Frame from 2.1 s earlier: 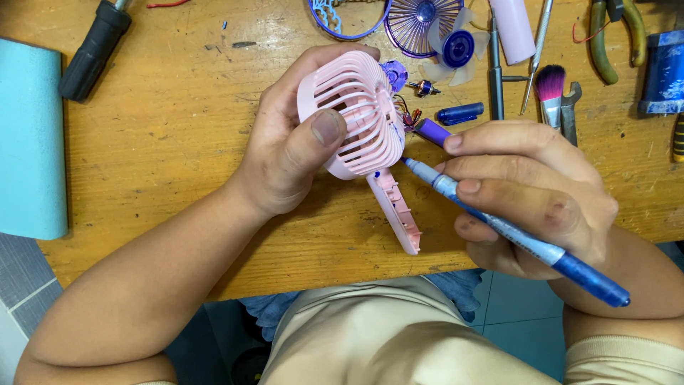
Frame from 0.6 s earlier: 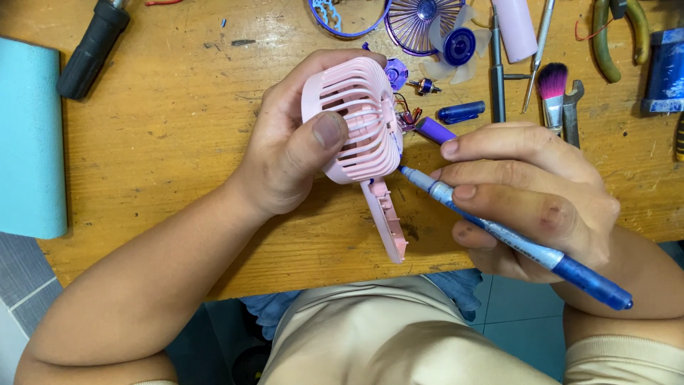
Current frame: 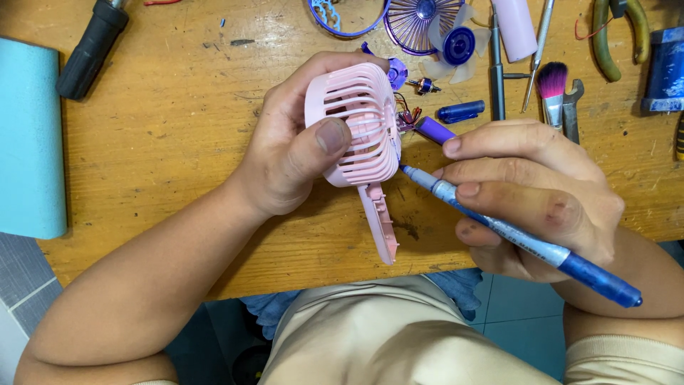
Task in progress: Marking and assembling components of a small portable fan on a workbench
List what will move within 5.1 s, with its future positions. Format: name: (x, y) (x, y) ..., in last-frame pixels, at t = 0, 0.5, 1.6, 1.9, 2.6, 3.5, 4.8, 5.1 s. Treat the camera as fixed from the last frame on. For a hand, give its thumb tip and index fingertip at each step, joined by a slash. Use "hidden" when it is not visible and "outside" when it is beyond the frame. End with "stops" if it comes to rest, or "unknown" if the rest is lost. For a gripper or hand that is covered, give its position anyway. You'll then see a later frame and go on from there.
blue marker pen: (519, 235) (531, 230) (524, 232) (524, 232) (519, 231) (521, 238) (577, 217) (528, 249)
left hand: (342, 129)/(377, 71) (346, 132)/(366, 78) (349, 133)/(374, 81) (349, 133)/(374, 81) (350, 137)/(377, 84) (347, 137)/(378, 80) (328, 154)/(378, 66) (327, 151)/(379, 66)
right hand: (472, 232)/(465, 189) (474, 211)/(477, 187) (471, 229)/(470, 190) (469, 226)/(468, 190) (463, 221)/(463, 183) (465, 236)/(460, 194) (538, 212)/(551, 178) (473, 251)/(477, 204)

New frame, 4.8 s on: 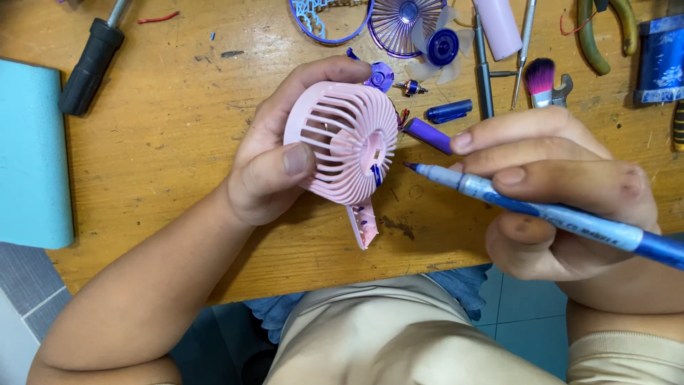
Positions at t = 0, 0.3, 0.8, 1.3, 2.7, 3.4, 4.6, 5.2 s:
pink fan housing: (346, 148) (344, 148) (345, 149) (344, 146) (338, 127) (324, 126) (342, 132) (343, 132)
blue marker pen: (550, 213) (507, 247) (492, 244) (483, 240) (500, 238) (529, 230) (491, 230) (488, 227)
left hand: (308, 160)/(359, 73) (307, 157)/(360, 73) (319, 181)/(349, 80) (322, 175)/(348, 75) (291, 110)/(341, 44) (254, 66)/(341, 61) (301, 120)/(332, 61) (303, 123)/(333, 64)
right hand: (513, 210)/(525, 176) (456, 250)/(457, 204) (443, 240)/(454, 206) (437, 235)/(444, 199) (448, 228)/(450, 191) (480, 214)/(485, 184) (446, 225)/(445, 189) (440, 219)/(441, 186)

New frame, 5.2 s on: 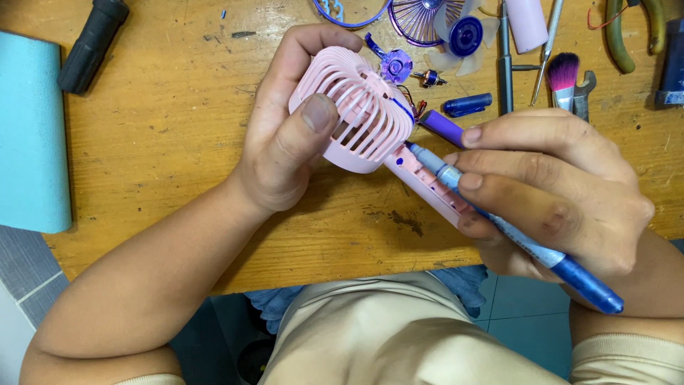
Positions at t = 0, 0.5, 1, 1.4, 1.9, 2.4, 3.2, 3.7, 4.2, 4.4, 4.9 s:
pink fan housing: (362, 121) (362, 121) (361, 122) (363, 122) (364, 123) (364, 123) (383, 130) (393, 159) (389, 167) stops
blue marker pen: (513, 227) (505, 228) (517, 225) (525, 221) (520, 224) (519, 225) (633, 182) (644, 241) (596, 238) (584, 242) (599, 242)
left hand: (324, 109)/(354, 47) (328, 110)/(354, 49) (327, 117)/(355, 46) (328, 119)/(358, 44) (328, 124)/(358, 45) (330, 125)/(359, 43) (371, 201)/(328, 84) (395, 223)/(374, 111) (392, 229)/(379, 128) (390, 230)/(379, 122) (391, 230)/(381, 134)
right hand: (461, 216)/(463, 182) (460, 219)/(457, 184) (470, 219)/(462, 178) (476, 204)/(473, 175) (462, 217)/(465, 183) (470, 218)/(463, 177) outside/(633, 171) (566, 238)/(556, 186) (532, 235)/(527, 192) (520, 237)/(520, 195) (528, 237)/(523, 195)

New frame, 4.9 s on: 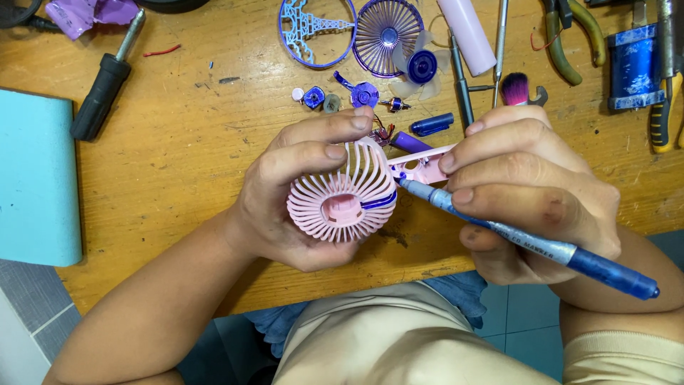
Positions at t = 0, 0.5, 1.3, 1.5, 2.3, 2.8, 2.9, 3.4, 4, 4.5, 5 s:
pink fan housing: (352, 190) (351, 190) (354, 189) (354, 188) (360, 181) (333, 173) (348, 177) (366, 175) stops
blue marker pen: (526, 237) (521, 235) (527, 226) (531, 220) (574, 179) (561, 193) (555, 208) (469, 228) (446, 223) (439, 225) (446, 224)
left hand: (360, 241)/(337, 159) (364, 243)/(339, 161) (365, 243)/(341, 158) (366, 237)/(344, 156) (381, 240)/(341, 132) (281, 144)/(362, 107) (307, 150)/(374, 103) (327, 162)/(371, 111) (326, 166)/(369, 113) stops
right hand: (469, 238)/(464, 202) (465, 237)/(461, 200) (468, 226)/(463, 190) (474, 220)/(462, 186) (546, 190)/(561, 142) (534, 206)/(543, 162) (511, 207)/(516, 174) (426, 221)/(422, 196) (405, 210)/(405, 186) (398, 212)/(399, 192) (409, 212)/(405, 189)

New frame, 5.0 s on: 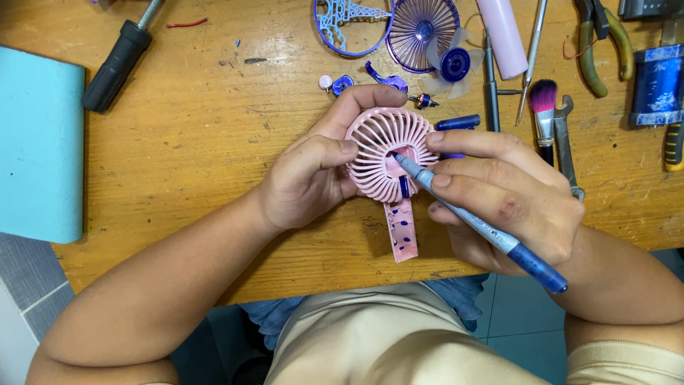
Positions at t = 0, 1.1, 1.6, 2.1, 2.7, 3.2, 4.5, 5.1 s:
pink fan housing: (392, 165) (392, 169) (390, 173) (387, 177) (384, 180) (384, 175) (386, 168) (388, 166)
blue marker pen: (478, 222) (479, 225) (481, 227) (476, 228) (464, 235) (462, 226) (458, 216) (477, 208)
left hand: (352, 157)/(400, 104) (351, 159)/(402, 109) (353, 156)/(404, 113) (354, 147)/(407, 120) (354, 145)/(408, 124) (351, 135)/(403, 117) (354, 130)/(396, 112) (356, 130)/(395, 108)
right hand: (438, 208)/(437, 184) (436, 220)/(431, 190) (437, 224)/(428, 195) (430, 218)/(426, 193) (424, 220)/(421, 201) (423, 209)/(421, 193) (428, 202)/(417, 185) (433, 193)/(434, 172)

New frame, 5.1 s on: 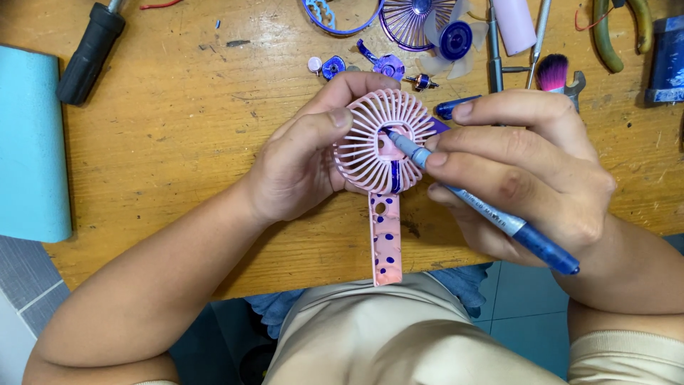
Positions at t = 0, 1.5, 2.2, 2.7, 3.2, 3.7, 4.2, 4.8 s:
pink fan housing: (384, 156) (390, 156) (404, 185) (408, 171) (410, 154) (400, 155) (411, 157) (407, 152)
blue marker pen: (480, 201) (494, 218) (515, 263) (510, 251) (491, 242) (470, 252) (492, 249) (494, 249)
left hand: (348, 118)/(391, 92) (353, 168)/(382, 94) (394, 251)/(416, 122) (399, 239)/(411, 106) (408, 229)/(390, 97) (409, 230)/(372, 116) (398, 219)/(394, 85) (410, 210)/(396, 104)
right hand: (432, 185)/(432, 163) (437, 208)/(444, 172) (448, 243)/(448, 215) (447, 233)/(446, 203) (440, 226)/(446, 199) (428, 236)/(431, 216) (442, 224)/(452, 207) (445, 227)/(452, 206)

